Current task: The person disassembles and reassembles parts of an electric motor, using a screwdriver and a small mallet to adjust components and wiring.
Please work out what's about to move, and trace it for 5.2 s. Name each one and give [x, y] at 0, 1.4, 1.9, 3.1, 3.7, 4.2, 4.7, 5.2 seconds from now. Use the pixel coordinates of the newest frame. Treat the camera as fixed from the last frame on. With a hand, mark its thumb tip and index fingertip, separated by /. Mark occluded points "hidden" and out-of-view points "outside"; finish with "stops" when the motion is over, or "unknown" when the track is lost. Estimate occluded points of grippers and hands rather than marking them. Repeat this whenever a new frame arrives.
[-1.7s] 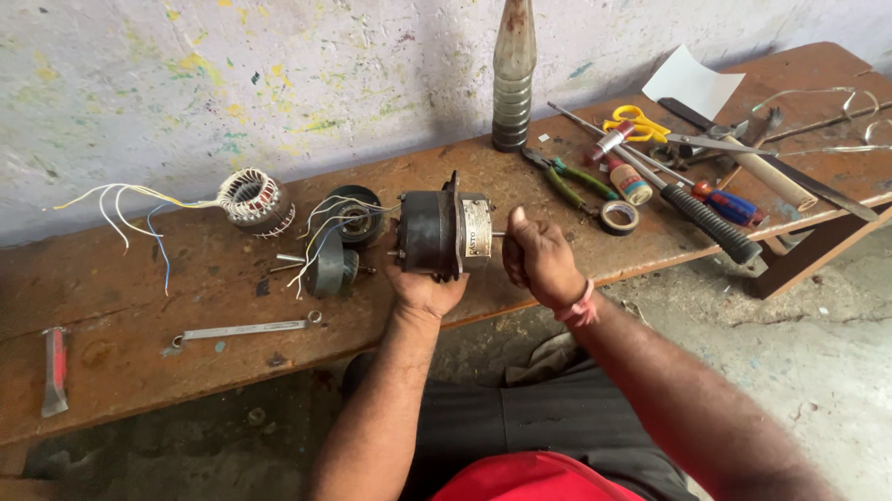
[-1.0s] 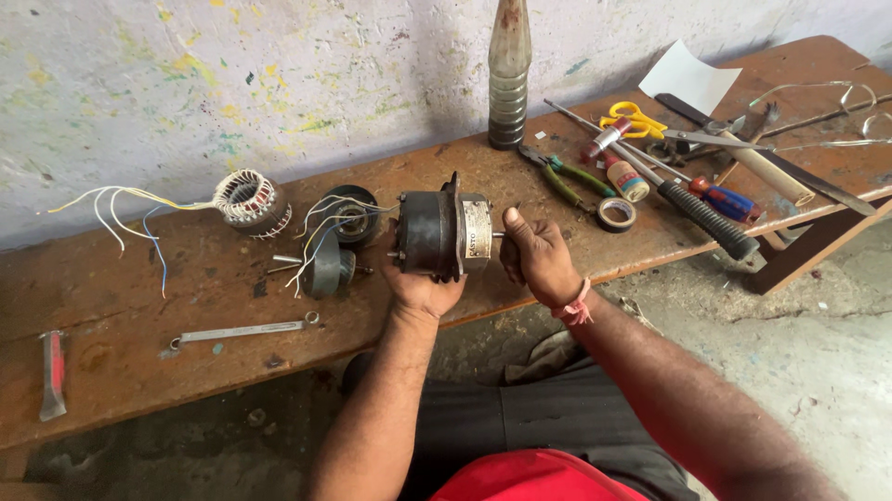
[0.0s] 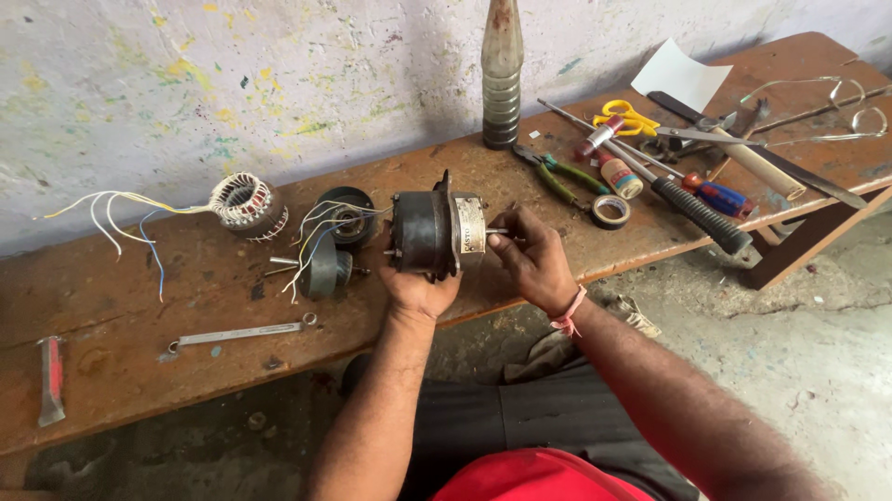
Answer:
black electric motor: [436, 231] [441, 233] [437, 235] [437, 199] [530, 151] [472, 213] [539, 198] [552, 188]
left hand: [382, 226]/[420, 207] [386, 226]/[423, 212] [386, 230]/[422, 213] [427, 184]/[416, 182] [552, 169]/[510, 121] [476, 262]/[493, 191] [561, 233]/[568, 197] [559, 222]/[580, 196]
right hand: [490, 239]/[496, 233] [504, 224]/[502, 253] [505, 226]/[499, 253] [539, 231]/[549, 239] [519, 264]/[529, 256] [520, 224]/[516, 215] [600, 210]/[604, 205] [611, 214]/[605, 208]

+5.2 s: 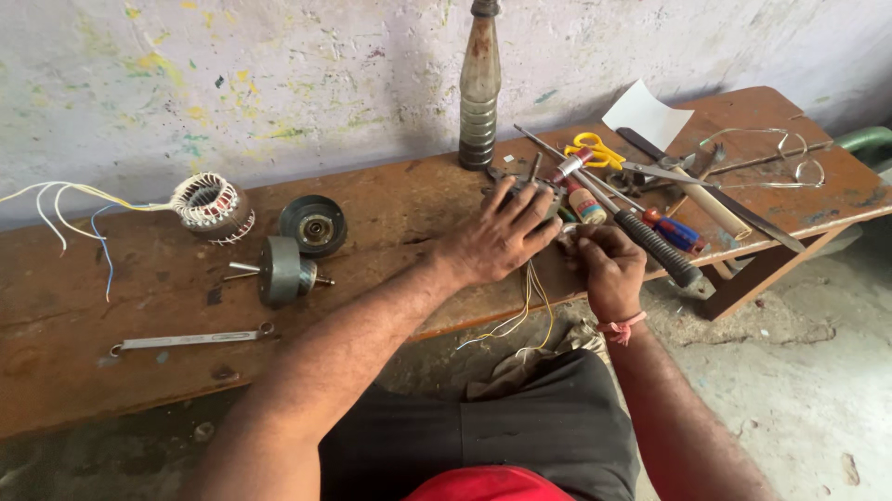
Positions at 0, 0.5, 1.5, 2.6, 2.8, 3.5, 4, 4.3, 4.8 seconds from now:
black electric motor: [531, 212] [528, 215] [533, 237] [523, 218] stops
left hand: [536, 245]/[558, 221] [540, 256]/[561, 227] [549, 198]/[554, 194] [544, 155]/[540, 159] stops
right hand: [585, 240]/[580, 234] [588, 239]/[596, 228] [602, 215]/[604, 213] [554, 182]/[558, 179] [557, 182]/[562, 178] [556, 180]/[562, 174] [550, 180]/[556, 171] [546, 185]/[551, 174] [545, 175]/[543, 173]

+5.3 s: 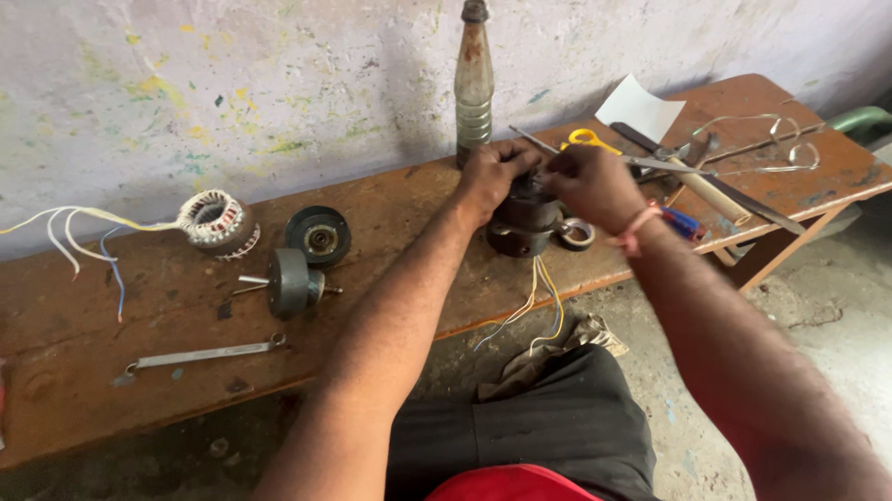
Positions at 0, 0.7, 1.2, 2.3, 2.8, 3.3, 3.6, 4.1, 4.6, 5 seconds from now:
black electric motor: [524, 217] [537, 218] [544, 224] [585, 190] [575, 194] stops
rotor with steel shaft: [314, 287] [314, 287] [314, 287] [314, 287] [314, 287] [315, 290] [316, 292] [370, 238] [486, 261] [483, 268]
dark green motor end cap: [288, 281] [288, 281] [288, 281] [288, 281] [288, 281] [291, 293] [293, 299] [348, 251] [461, 249] [458, 255]
left hand: [534, 154]/[538, 159] [545, 177]/[546, 177] [566, 267]/[509, 177] [602, 220]/[570, 144] [503, 256]/[452, 214] [379, 233]/[343, 202] [329, 266]/[277, 248] [345, 223]/[351, 227] [479, 264]/[461, 196] [460, 290]/[433, 214]
right hand: [541, 184]/[549, 176] [578, 189]/[576, 181] [579, 246]/[578, 228] [597, 231]/[617, 221] [602, 232]/[619, 220] [603, 232]/[621, 224] [597, 229]/[617, 219] [612, 235]/[633, 211] [468, 282]/[477, 236] [472, 287]/[475, 251]

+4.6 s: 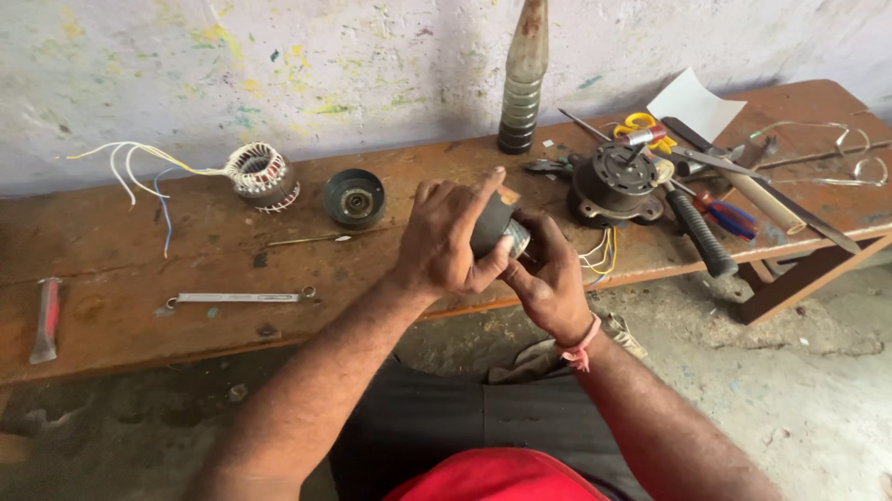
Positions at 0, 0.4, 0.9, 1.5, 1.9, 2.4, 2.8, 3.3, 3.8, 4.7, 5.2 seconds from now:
wound stator with lead wires: [262, 177] [262, 177] [262, 177] [262, 177] [262, 177] [262, 177] [262, 177] [259, 184] [429, 225] [459, 229] [446, 228]
rotor with steel shaft: [514, 239] [510, 247] [522, 260] [527, 257] [550, 233] [538, 223] [522, 221] [510, 221] [520, 212] [524, 218] [517, 216]
dark green motor end cap: [492, 223] [488, 230] [492, 245] [484, 218] [438, 184] [449, 168] stops
left hand: [508, 241]/[497, 172] [486, 264]/[466, 188] [511, 276]/[507, 217] [480, 244]/[475, 192] [395, 164]/[451, 173] [448, 153]/[435, 166] [350, 149]/[337, 123] [288, 186]/[273, 140] [448, 258]/[478, 212] [339, 166]/[341, 161] [326, 190]/[332, 182]
right hand: [494, 258]/[508, 215] [497, 265]/[503, 230] [508, 273]/[511, 247] [520, 272]/[532, 243] [555, 227]/[554, 213] [528, 225]/[546, 204] [512, 237]/[519, 207] [501, 238]/[512, 204] [514, 228]/[527, 204] [510, 234]/[527, 206] [452, 267]/[449, 218]

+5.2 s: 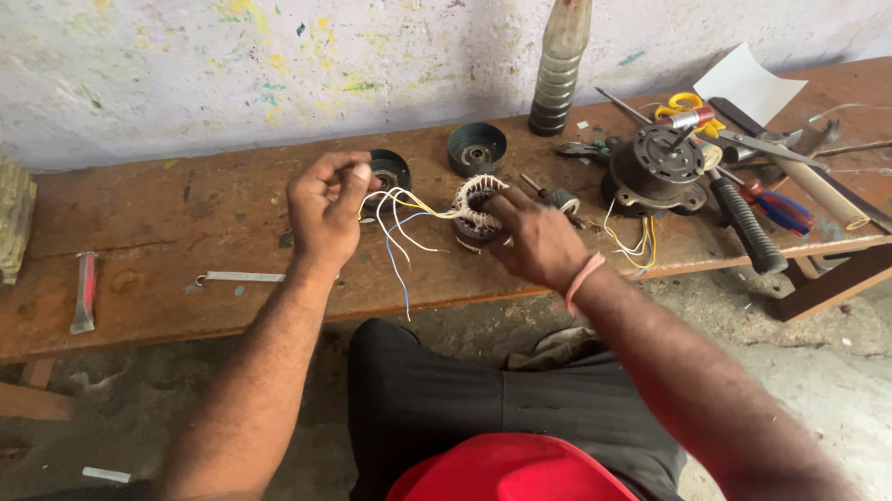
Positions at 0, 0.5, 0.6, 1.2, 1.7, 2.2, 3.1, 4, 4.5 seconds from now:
thin wooden stick: [337, 220] [337, 220] [343, 223] [373, 191] [546, 196] [526, 199] hidden [459, 200] hidden
left hand: [362, 168]/[367, 160] [324, 230]/[330, 201] [318, 243]/[327, 208] [380, 188]/[376, 183] [425, 127]/[426, 121] [388, 187]/[391, 182] [504, 262]/[451, 175] [508, 231]/[500, 215] [528, 315]/[498, 246]
right hand: [484, 252]/[485, 201] [524, 236]/[514, 205] [530, 245]/[527, 213] [550, 241]/[555, 214] [546, 194]/[561, 129] [523, 203]/[531, 165] [504, 216]/[492, 191] [501, 224]/[503, 201] [501, 213]/[485, 176]

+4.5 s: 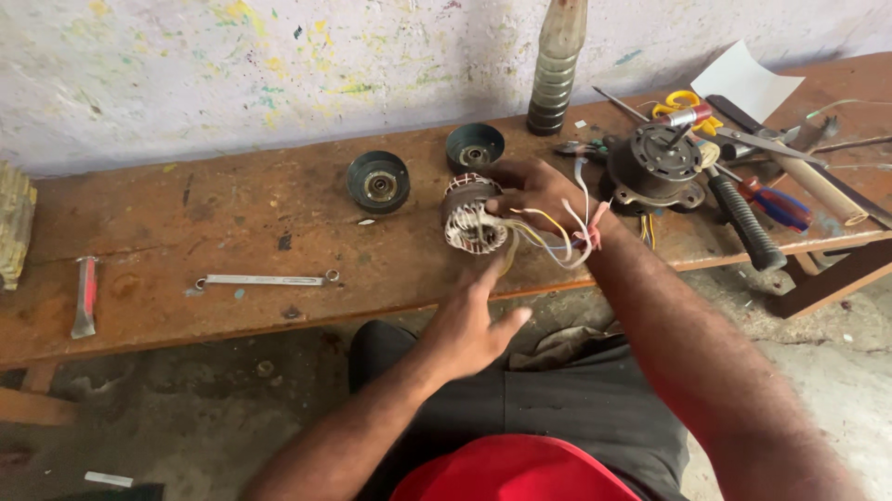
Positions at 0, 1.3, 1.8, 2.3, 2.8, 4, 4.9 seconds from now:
wound stator with lead wires: [474, 213] [472, 181] [475, 201] [483, 204] [479, 205] [481, 202] [486, 205]
thin wooden stick: hidden [482, 215] [493, 210] [492, 211] [489, 226] [487, 220] [502, 225]
left hand: [523, 310]/[490, 241] [474, 200]/[449, 152] [455, 173]/[460, 169] [470, 164]/[474, 172] [473, 162]/[479, 161] [462, 170]/[475, 176] [469, 171]/[481, 170]
right hand: [492, 207]/[475, 171] [484, 204]/[483, 162] [500, 215]/[498, 180] [497, 157]/[486, 155] [491, 167]/[484, 164] [493, 243]/[500, 228] [504, 244]/[511, 241]

